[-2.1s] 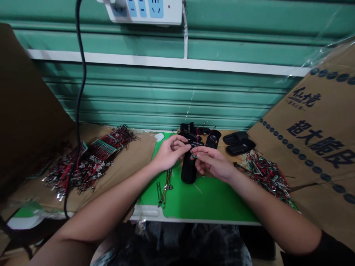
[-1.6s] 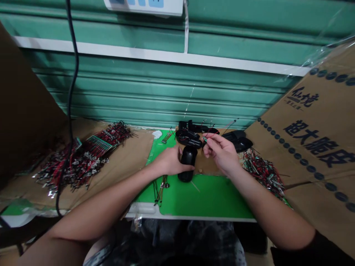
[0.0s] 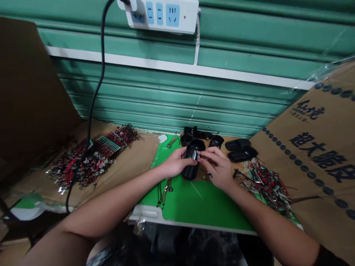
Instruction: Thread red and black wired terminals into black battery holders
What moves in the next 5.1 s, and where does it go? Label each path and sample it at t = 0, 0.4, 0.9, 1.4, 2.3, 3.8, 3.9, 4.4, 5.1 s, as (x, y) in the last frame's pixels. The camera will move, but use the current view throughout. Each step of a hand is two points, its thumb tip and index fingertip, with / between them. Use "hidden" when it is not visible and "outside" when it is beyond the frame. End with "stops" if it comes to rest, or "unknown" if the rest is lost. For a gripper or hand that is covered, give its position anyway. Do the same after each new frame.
red and black wired terminal: (202, 162) (201, 158) (202, 168) (203, 171) (201, 172) (202, 173) (202, 172) (197, 167) (200, 174)
left hand: (198, 164)/(197, 157) (200, 157)/(198, 155) (201, 155)/(197, 152) (201, 157)/(199, 152) (200, 157)/(198, 152) (199, 157)/(196, 154) (199, 157)/(196, 153) (194, 155)/(193, 153) (198, 156)/(196, 154)
right hand: (201, 159)/(198, 154) (199, 159)/(197, 153) (201, 158)/(200, 155) (198, 158)/(199, 159) (198, 158)/(198, 161) (196, 160)/(197, 160) (197, 159)/(196, 159) (199, 160)/(197, 153) (197, 160)/(196, 165)

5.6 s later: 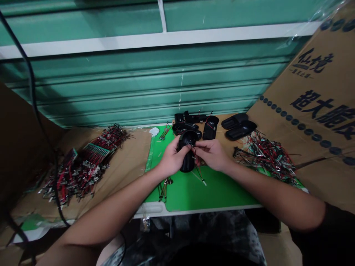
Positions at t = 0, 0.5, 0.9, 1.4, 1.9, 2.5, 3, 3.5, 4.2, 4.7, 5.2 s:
black plastic battery holder: (187, 151) (188, 153) (190, 153) (175, 145) (182, 149) (191, 161) (188, 161) (186, 155) (202, 126) stops
red and black wired terminal: (196, 163) (196, 164) (197, 165) (189, 151) (198, 140) (198, 140) (194, 146) hidden hidden hidden hidden
left hand: (195, 146)/(191, 142) (195, 147)/(192, 143) (195, 147)/(192, 144) (180, 135)/(179, 138) (192, 148)/(187, 142) (199, 156)/(201, 143) (195, 150)/(197, 149) (191, 144)/(190, 140) (178, 140)/(179, 143) (167, 134)/(165, 131) (167, 139)/(164, 138)
right hand: (189, 151)/(190, 154) (190, 147)/(195, 155) (190, 147)/(193, 155) (191, 164)/(187, 146) (202, 137)/(204, 137) (196, 141)/(196, 141) (197, 142)/(196, 142) (188, 177)/(187, 140) (198, 139)/(204, 115) (240, 121)/(245, 117) (244, 127)/(250, 123)

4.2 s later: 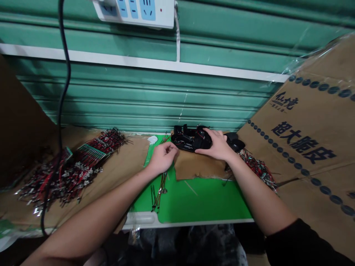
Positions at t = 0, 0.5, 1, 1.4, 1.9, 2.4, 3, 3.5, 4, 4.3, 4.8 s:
black plastic battery holder: (237, 146) (237, 146) (229, 148) (226, 149) (201, 172) (193, 176) stops
small bunch of red and black wired terminals: (165, 139) (165, 139) (164, 143) (164, 143) (161, 135) (187, 142) (194, 147) (196, 147) (196, 149) (197, 149) (179, 127)
red and black wired terminal: hidden hidden hidden hidden hidden hidden hidden (204, 153) (205, 155) (207, 153) (204, 166)
left hand: (177, 149)/(178, 152) (166, 143)/(164, 140) (165, 147)/(162, 146) (161, 149)/(160, 148) (160, 137)/(159, 138) (187, 152)/(180, 144) (191, 157)/(187, 148) (189, 156)/(187, 158) (191, 158)/(185, 161) (191, 159)/(185, 162) (175, 138)/(172, 143)
right hand: (195, 151)/(202, 130) (232, 139)/(236, 136) (236, 145)/(240, 142) (239, 144)/(240, 141) (210, 157)/(205, 159) (190, 157)/(188, 153) (189, 154)/(190, 157) (192, 153)/(192, 158) (192, 155)/(190, 158) (191, 154)/(191, 159) (191, 165)/(191, 167)

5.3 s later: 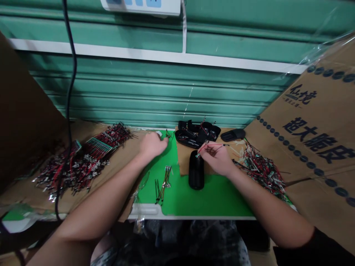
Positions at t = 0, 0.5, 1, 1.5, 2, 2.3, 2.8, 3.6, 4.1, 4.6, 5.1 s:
black plastic battery holder: (196, 171) (196, 171) (196, 171) (196, 171) (196, 171) (196, 171) (196, 171) (197, 170) (196, 171) (198, 166) (188, 165)
red and black wired terminal: (207, 149) (200, 151) (196, 154) (197, 152) (200, 150) (194, 153) (195, 149) (212, 127) (209, 133) (203, 139) (199, 146)
left hand: (165, 139)/(160, 145) (197, 155)/(195, 154) (197, 153)/(195, 151) (193, 148)/(187, 150) (193, 153)/(189, 147) (197, 151)/(192, 153) (197, 146)/(189, 151) (200, 178)/(204, 156) (199, 184)/(199, 158) (195, 169)/(194, 150) (192, 153)/(190, 146)
right hand: (198, 153)/(201, 155) (194, 159)/(198, 162) (194, 161)/(197, 163) (195, 157)/(196, 159) (196, 153)/(199, 155) (192, 160)/(196, 161) (199, 146)/(202, 151) (208, 138)/(203, 136) (205, 139)/(202, 136) (201, 143)/(200, 140) (196, 148)/(195, 145)

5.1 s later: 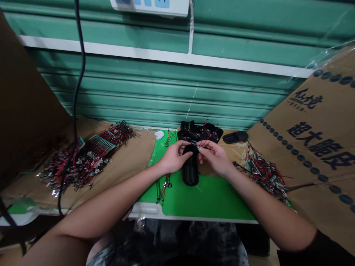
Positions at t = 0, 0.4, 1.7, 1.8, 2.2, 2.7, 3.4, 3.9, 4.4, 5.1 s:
black plastic battery holder: (190, 166) (187, 158) (191, 162) (191, 162) (192, 162) (191, 162) (191, 160) (192, 162) (192, 163) (192, 158)
red and black wired terminal: (202, 147) (201, 153) (194, 155) (194, 156) (190, 165) (191, 167) (191, 168) (191, 169) (190, 170) (188, 165)
left hand: (194, 153)/(192, 146) (193, 143)/(191, 142) (192, 159)/(192, 147) (193, 159)/(192, 147) (193, 159)/(193, 145) (194, 159)/(193, 145) (196, 154)/(194, 144) (198, 158)/(195, 146) (198, 158)/(196, 147) (194, 154)/(192, 143)
right hand: (199, 149)/(197, 146) (197, 153)/(195, 149) (196, 159)/(193, 153) (196, 159)/(193, 154) (195, 159)/(193, 155) (195, 159)/(193, 153) (194, 155)/(195, 155) (193, 157)/(196, 164) (193, 156)/(196, 164) (194, 152)/(193, 158)

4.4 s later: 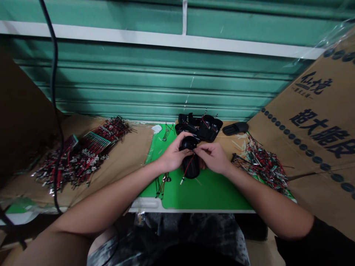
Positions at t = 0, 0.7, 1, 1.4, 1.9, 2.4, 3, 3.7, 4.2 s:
black plastic battery holder: (190, 157) (190, 152) (189, 151) (189, 149) (188, 151) (193, 159) (194, 163) (194, 162) (190, 159)
red and black wired terminal: (189, 164) (186, 160) (187, 149) (185, 159) (192, 152) (200, 143) (196, 148) (198, 148) (197, 145)
left hand: (196, 152)/(193, 141) (192, 148)/(190, 137) (193, 141)/(193, 142) (194, 143)/(189, 142) (194, 144)/(190, 140) (199, 160)/(196, 148) (198, 157)/(200, 148) (198, 150)/(196, 150) (195, 150)/(197, 151)
right hand: (191, 150)/(194, 158) (192, 146)/(192, 152) (194, 144)/(192, 149) (186, 175)/(179, 159) (195, 161)/(189, 158) (200, 144)/(202, 143) (194, 148)/(194, 146) (201, 145)/(200, 146) (200, 145)/(196, 143)

